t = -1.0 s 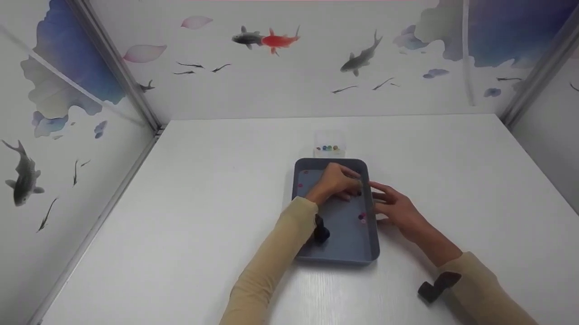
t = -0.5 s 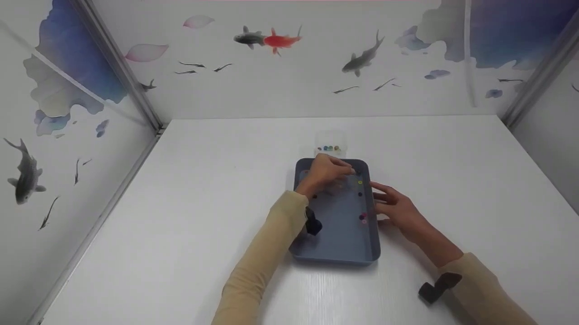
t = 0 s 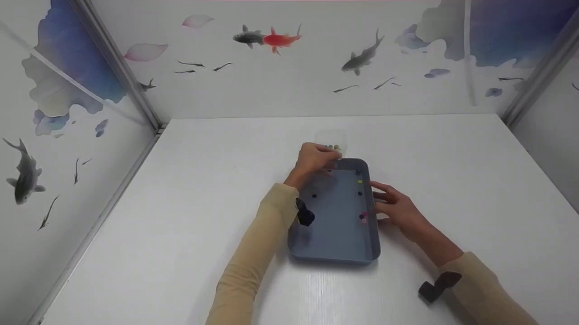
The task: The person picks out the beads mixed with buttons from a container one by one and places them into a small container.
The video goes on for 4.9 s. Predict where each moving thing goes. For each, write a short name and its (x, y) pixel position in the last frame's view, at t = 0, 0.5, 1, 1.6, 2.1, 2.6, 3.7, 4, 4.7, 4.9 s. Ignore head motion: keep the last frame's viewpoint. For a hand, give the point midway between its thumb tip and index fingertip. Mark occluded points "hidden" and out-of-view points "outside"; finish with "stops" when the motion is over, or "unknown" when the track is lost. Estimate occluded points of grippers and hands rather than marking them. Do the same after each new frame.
small pale bead: (340, 156) (333, 146) (328, 142) (325, 142) hidden hidden hidden hidden hidden hidden
left hand: (343, 156) (337, 147) (332, 143) (329, 142) (331, 143) (341, 148) (354, 166) (355, 169) (361, 172) (361, 172)

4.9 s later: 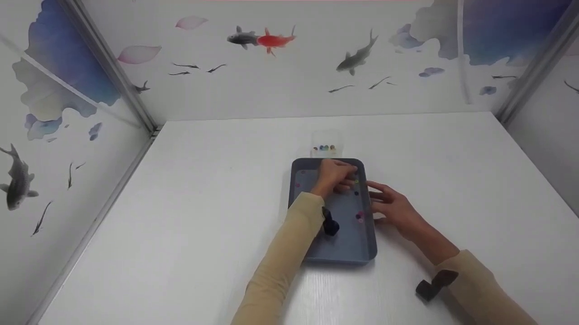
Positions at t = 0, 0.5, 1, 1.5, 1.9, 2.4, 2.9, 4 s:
small dark blue bead: hidden hidden hidden hidden hidden (352, 166) (344, 160) (322, 148)
left hand: (357, 171) (359, 174) (357, 177) (358, 175) (357, 174) (353, 168) (345, 161) (324, 149)

